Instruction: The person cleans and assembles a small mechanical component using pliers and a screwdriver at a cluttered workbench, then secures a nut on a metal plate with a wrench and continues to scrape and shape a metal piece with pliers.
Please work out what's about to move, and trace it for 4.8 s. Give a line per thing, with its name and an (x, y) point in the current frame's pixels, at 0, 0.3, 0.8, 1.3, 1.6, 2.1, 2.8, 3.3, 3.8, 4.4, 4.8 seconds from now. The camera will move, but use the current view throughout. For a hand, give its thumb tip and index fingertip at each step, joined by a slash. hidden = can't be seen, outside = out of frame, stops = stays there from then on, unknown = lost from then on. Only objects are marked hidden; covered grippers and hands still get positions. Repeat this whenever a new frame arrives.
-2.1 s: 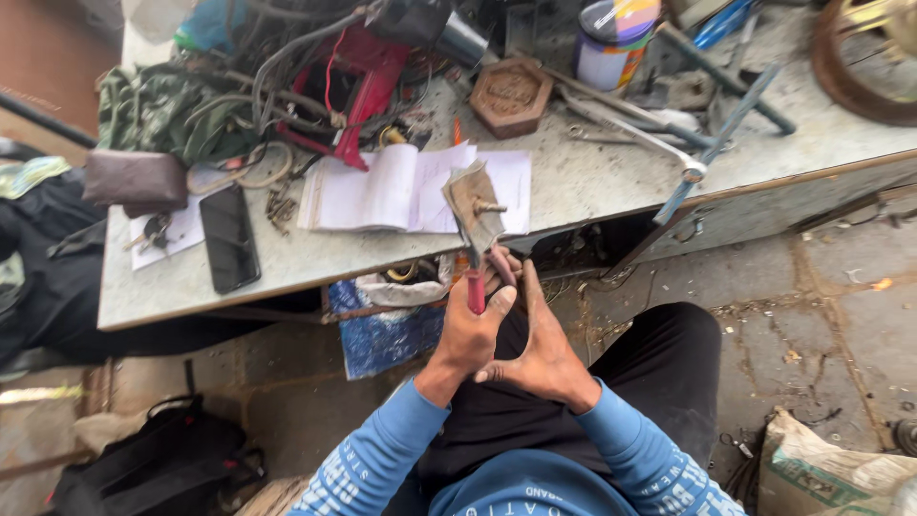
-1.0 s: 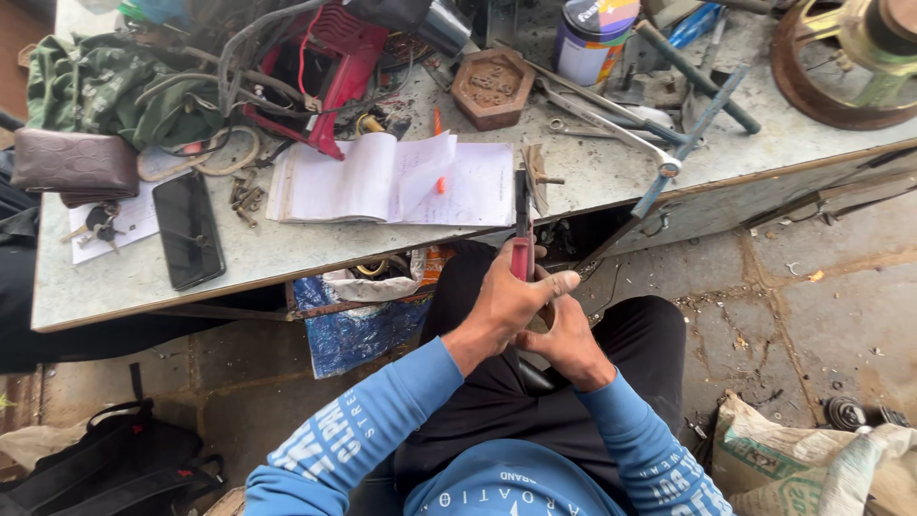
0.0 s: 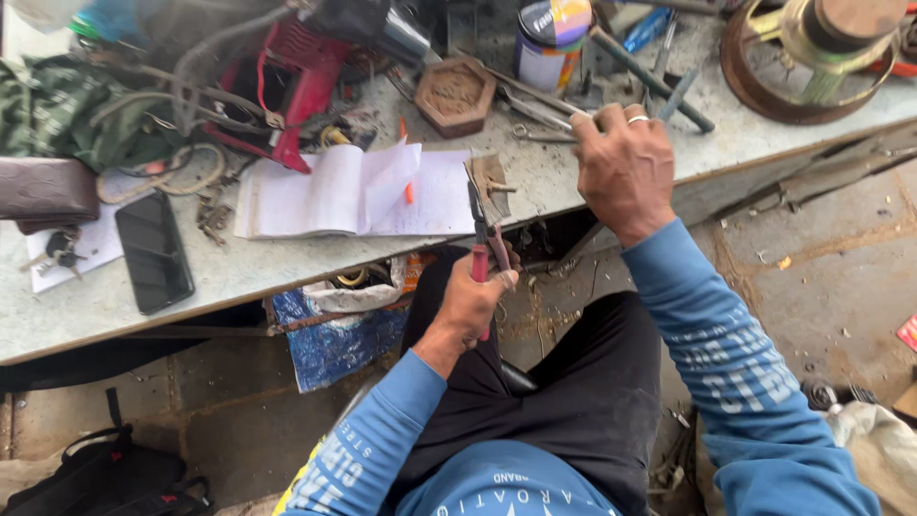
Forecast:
red-handled pliers: (481, 249) (479, 255) (502, 257) (511, 264) (504, 265) (494, 268) (504, 307) (480, 309) (446, 174) (444, 153) (453, 157)
curved metal plate with bolt: (489, 186) (486, 193) (512, 197) (528, 210) (513, 205) (498, 208) (439, 232) (514, 152) (506, 153) (513, 151) (528, 148)
long silver combination wrench: (565, 123) (557, 121) (564, 264) (563, 302) (557, 300) (544, 291) (497, 274) (553, 236) (548, 216) (547, 220) (555, 220)
left hand: (515, 276)/(514, 262) (515, 279)/(515, 270) (532, 275)/(520, 257) (532, 271)/(516, 258) (525, 270)/(508, 253) (519, 274)/(501, 256) (538, 327)/(534, 308) (505, 340)/(490, 284) (506, 190)/(470, 171) (504, 157)/(467, 157) (513, 153)/(482, 159)
right hand: (580, 147)/(579, 124) (583, 148)/(576, 121) (568, 304)/(569, 259) (569, 326)/(559, 280) (559, 327)/(551, 275) (543, 327)/(537, 270) (526, 335)/(509, 285) (567, 252)/(547, 216) (558, 262)/(558, 213) (558, 259)/(560, 215) (563, 257)/(568, 212)

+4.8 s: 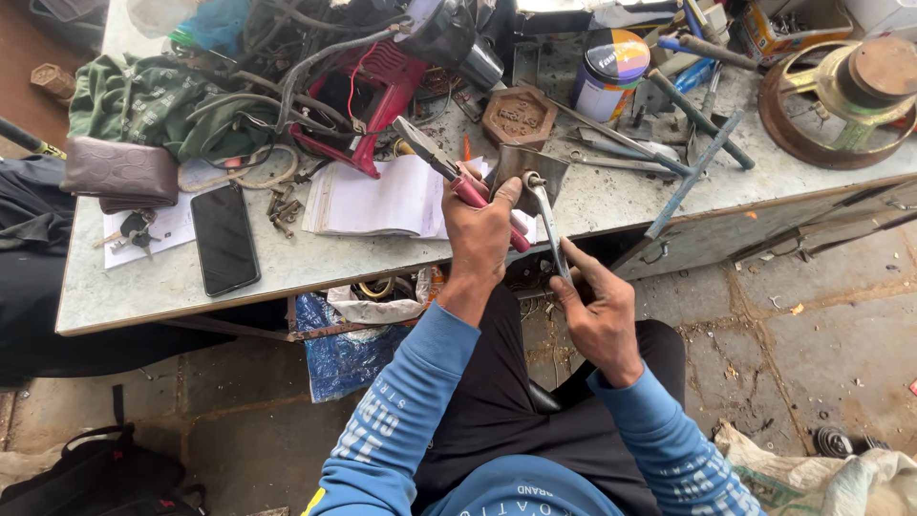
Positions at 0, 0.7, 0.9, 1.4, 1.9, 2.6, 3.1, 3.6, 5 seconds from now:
red-handled pliers: (458, 179) (434, 197) (434, 190) (408, 206) (441, 253) (487, 268) (502, 273) (491, 256) (505, 265)
curved metal plate with bolt: (529, 178) (497, 184) (507, 174) (486, 192) (516, 258) (537, 268) (537, 265) (523, 264) (552, 268)
long silver combination wrench: (555, 244) (514, 262) (524, 244) (596, 214) (581, 109) (591, 122) stops
left hand: (514, 181)/(485, 184) (493, 190)/(468, 198) (491, 183)/(463, 190) (477, 202)/(446, 201) (503, 261)/(469, 257) (527, 271)/(505, 258) (531, 267)/(509, 261) (521, 266)/(501, 250) (532, 290)/(521, 251)
right hand: (553, 281)/(561, 240) (523, 286)/(530, 249) (537, 279)/(544, 243) (600, 241)/(612, 207) (585, 123)/(590, 104) (529, 315)/(539, 256) (531, 301)/(540, 255) (526, 308)/(538, 240) (564, 279)/(562, 246)

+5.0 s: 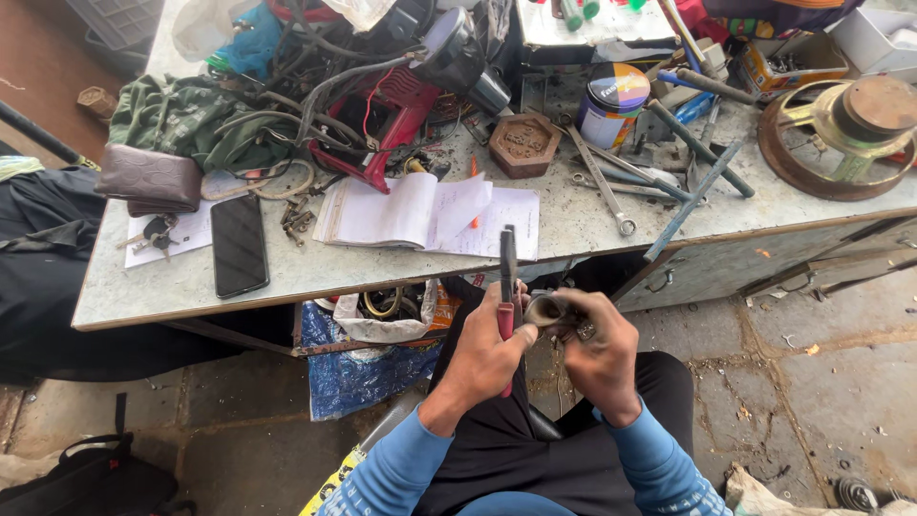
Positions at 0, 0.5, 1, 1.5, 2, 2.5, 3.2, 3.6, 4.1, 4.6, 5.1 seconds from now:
red-handled pliers: (507, 304) (533, 320) (536, 309) (549, 326) (549, 341) (531, 317) (524, 312) (518, 313) (526, 305) (527, 308) (523, 313)
curved metal plate with bolt: (552, 310) (585, 278) (595, 274) (586, 275) (572, 291) (573, 277) (579, 275) (573, 274) (566, 262) (563, 274) (552, 254)
left hand: (532, 329)/(523, 292) (534, 354)/(524, 289) (529, 342)/(518, 268) (547, 352)/(537, 267) (549, 374)/(537, 282) (537, 364)/(518, 275) (533, 352)/(523, 269) (529, 351)/(520, 268) (526, 336)/(519, 252) (521, 342)/(521, 263) (530, 344)/(522, 260)
right hand: (563, 321)/(561, 288) (598, 278)/(591, 260) (607, 274)/(601, 261) (599, 276)/(596, 264) (586, 285)/(584, 273) (583, 280)/(579, 264) (588, 283)/(583, 263) (583, 282)/(578, 263) (574, 276)/(578, 260) (566, 284)/(575, 264) (556, 273)/(551, 232)

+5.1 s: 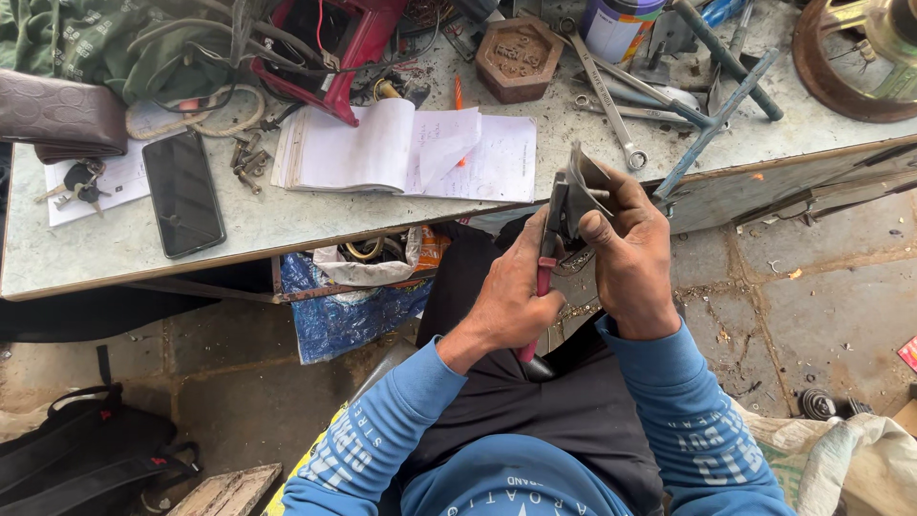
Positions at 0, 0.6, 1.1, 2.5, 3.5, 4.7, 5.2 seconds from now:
red-handled pliers: (547, 261) (549, 249) (543, 253) (522, 261) (529, 264) (546, 262) (576, 249)
curved metal plate with bolt: (586, 193) (574, 176) (565, 180) (532, 189) (545, 198) (571, 210) (558, 212)
long silver combination wrench: (605, 96) (605, 96) (605, 96) (605, 96) (623, 180) (581, 286) (569, 280)
left hand: (554, 295)/(549, 198) (560, 281)/(555, 190) (570, 285)/(542, 223) (548, 280)/(559, 266) (546, 287)/(561, 271) (557, 279)/(553, 256) (588, 277)/(587, 269)
right hand: (591, 221)/(586, 163) (517, 358)/(547, 255) (519, 337)/(529, 270) (508, 347)/(554, 246) (633, 247)/(628, 208) (582, 339)/(590, 290) (505, 315)/(503, 281)

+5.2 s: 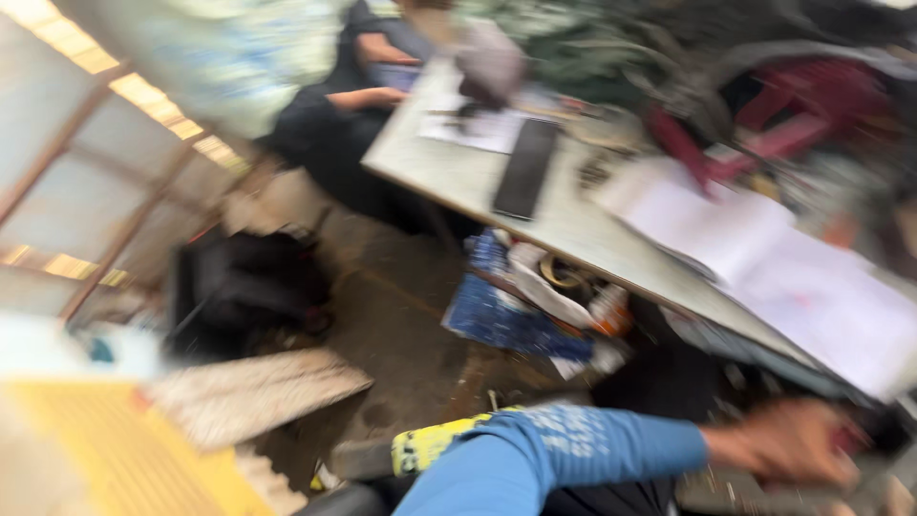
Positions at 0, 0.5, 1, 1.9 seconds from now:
red-handled pliers: (845, 433) (815, 420) (826, 445) (754, 379)
curved metal plate with bolt: (903, 399) (879, 386) (914, 402) (849, 347)
long silver combination wrench: (902, 490) (884, 469) outside (820, 422)
left hand: (837, 471)/(832, 459) (823, 456)/(815, 444) (855, 469)/(852, 466) (748, 419)/(780, 424)
right hand: (740, 429)/(763, 399) (818, 502)/(857, 481) outside (759, 460)/(816, 424)

